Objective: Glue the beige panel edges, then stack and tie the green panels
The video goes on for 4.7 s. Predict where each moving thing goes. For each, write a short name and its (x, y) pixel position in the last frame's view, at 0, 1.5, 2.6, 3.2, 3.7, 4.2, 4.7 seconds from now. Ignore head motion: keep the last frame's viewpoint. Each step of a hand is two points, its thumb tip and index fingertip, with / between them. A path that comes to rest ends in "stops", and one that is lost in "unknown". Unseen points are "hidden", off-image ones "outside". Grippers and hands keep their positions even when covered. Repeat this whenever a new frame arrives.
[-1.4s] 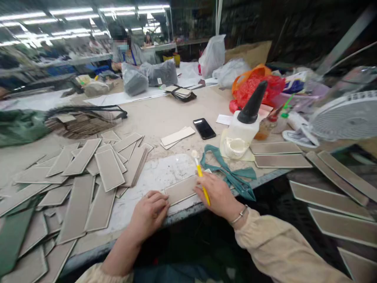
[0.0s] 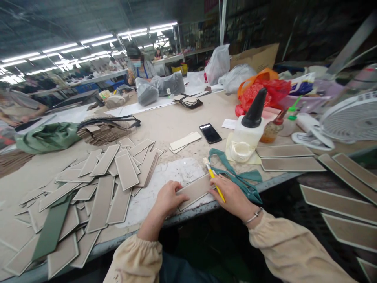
yellow-handled glue brush: (214, 178) (228, 170) (233, 175) (250, 171) (289, 154) (257, 152) (273, 152)
beige panel with cream border: (196, 189) (202, 195) (161, 167) (132, 166) stops
cream backing panel: (184, 141) (184, 141) (184, 141) (184, 141) (188, 137) (188, 137) (206, 185)
left hand: (186, 196)/(181, 191) (192, 198)/(188, 206) (150, 174)/(154, 178) (168, 153)/(166, 148) (179, 146)/(176, 144) (170, 153)/(171, 150) (189, 206)/(193, 199)
right hand: (210, 190)/(210, 186) (221, 172)/(226, 176) (224, 178)/(228, 174) (239, 173)/(244, 172) (292, 148)/(279, 152) (252, 147)/(248, 151) (270, 146)/(264, 151)

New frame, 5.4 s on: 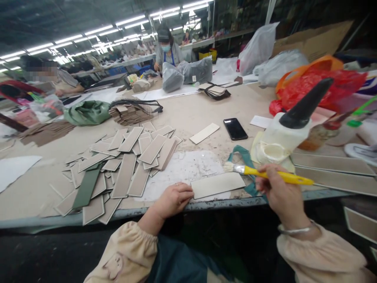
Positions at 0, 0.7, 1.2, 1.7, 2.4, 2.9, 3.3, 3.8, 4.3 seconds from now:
yellow-handled glue brush: (268, 174) (215, 187) (236, 182) (258, 177) (221, 190) (251, 181) (263, 178) (218, 190) (260, 178)
right hand: (269, 167)/(261, 171) (211, 185)/(210, 189) (231, 178)/(231, 182) (253, 172)/(251, 177) (217, 187)/(217, 192) (244, 176)/(243, 182) (256, 174)/(255, 178) (215, 187)/(214, 192) (252, 174)/(251, 179)

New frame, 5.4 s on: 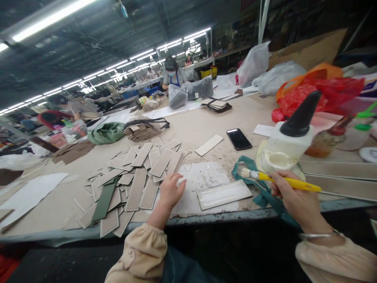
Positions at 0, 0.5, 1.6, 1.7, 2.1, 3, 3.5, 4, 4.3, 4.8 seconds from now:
yellow-handled glue brush: (278, 179) (273, 180) (271, 178) (266, 180) (259, 181) (253, 179) stops
plain beige panel: (174, 163) (176, 160) (185, 155) (211, 175) (231, 193) (221, 192) stops
left hand: (183, 181)/(183, 178) (174, 170)/(170, 166) (182, 169)/(179, 160) (197, 187)/(198, 177) (212, 205)/(214, 191) (199, 209)/(204, 210) (199, 209)/(203, 212) stops
right hand: (272, 173)/(269, 178) (270, 177)/(267, 180) (262, 181)/(259, 175) (258, 183)/(255, 178) (249, 186)/(254, 185) (245, 182)/(248, 183) stops

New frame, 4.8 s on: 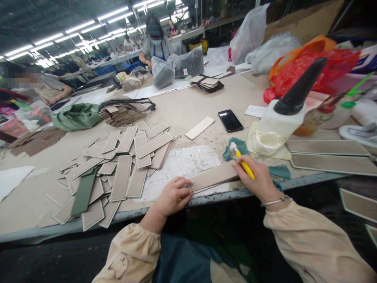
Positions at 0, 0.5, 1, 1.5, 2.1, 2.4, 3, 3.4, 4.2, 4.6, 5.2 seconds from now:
yellow-handled glue brush: (242, 160) (242, 160) (242, 160) (242, 160) (242, 160) (243, 161) (243, 160) (242, 160) (242, 161) (242, 160) (236, 165)
right hand: (236, 165)/(237, 164) (236, 166)/(237, 165) (236, 166)/(236, 165) (236, 165)/(236, 164) (236, 165)/(237, 164) (237, 164)/(238, 164) (236, 165)/(237, 164) (237, 165)/(237, 164) (236, 166)/(236, 164) (236, 166)/(236, 164) (232, 172)/(230, 170)

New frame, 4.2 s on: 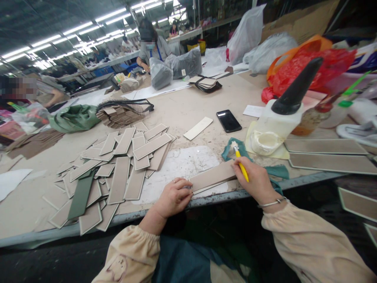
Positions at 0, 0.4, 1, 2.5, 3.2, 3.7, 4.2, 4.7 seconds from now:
yellow-handled glue brush: (240, 161) (240, 161) (235, 166) (245, 166) (244, 166) (245, 167) (269, 167) (241, 163)
plain beige panel: (213, 177) (212, 176) (210, 177) (216, 175) (216, 175) (216, 175) (219, 174) (221, 174)
left hand: (190, 195)/(192, 197) (191, 195)/(194, 197) (191, 194)/(194, 196) (196, 189)/(197, 182) (197, 188)/(197, 182) (197, 188)/(198, 183) (209, 189)/(207, 182) (211, 187)/(210, 181)
right hand: (235, 167)/(235, 165) (235, 167)/(235, 164) (231, 172)/(229, 170) (244, 174)/(242, 174) (242, 174)/(240, 174) (243, 175)/(241, 174) (254, 173)/(259, 172) (239, 179)/(236, 171)

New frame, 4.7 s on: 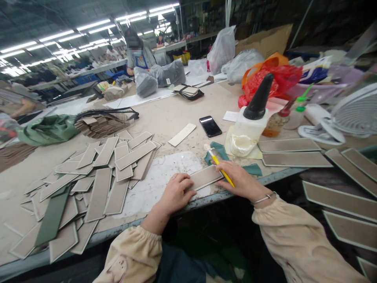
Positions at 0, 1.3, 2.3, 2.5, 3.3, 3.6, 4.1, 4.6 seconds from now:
left hand: (195, 192)/(194, 186) (195, 193)/(194, 187) (189, 194)/(187, 184) stops

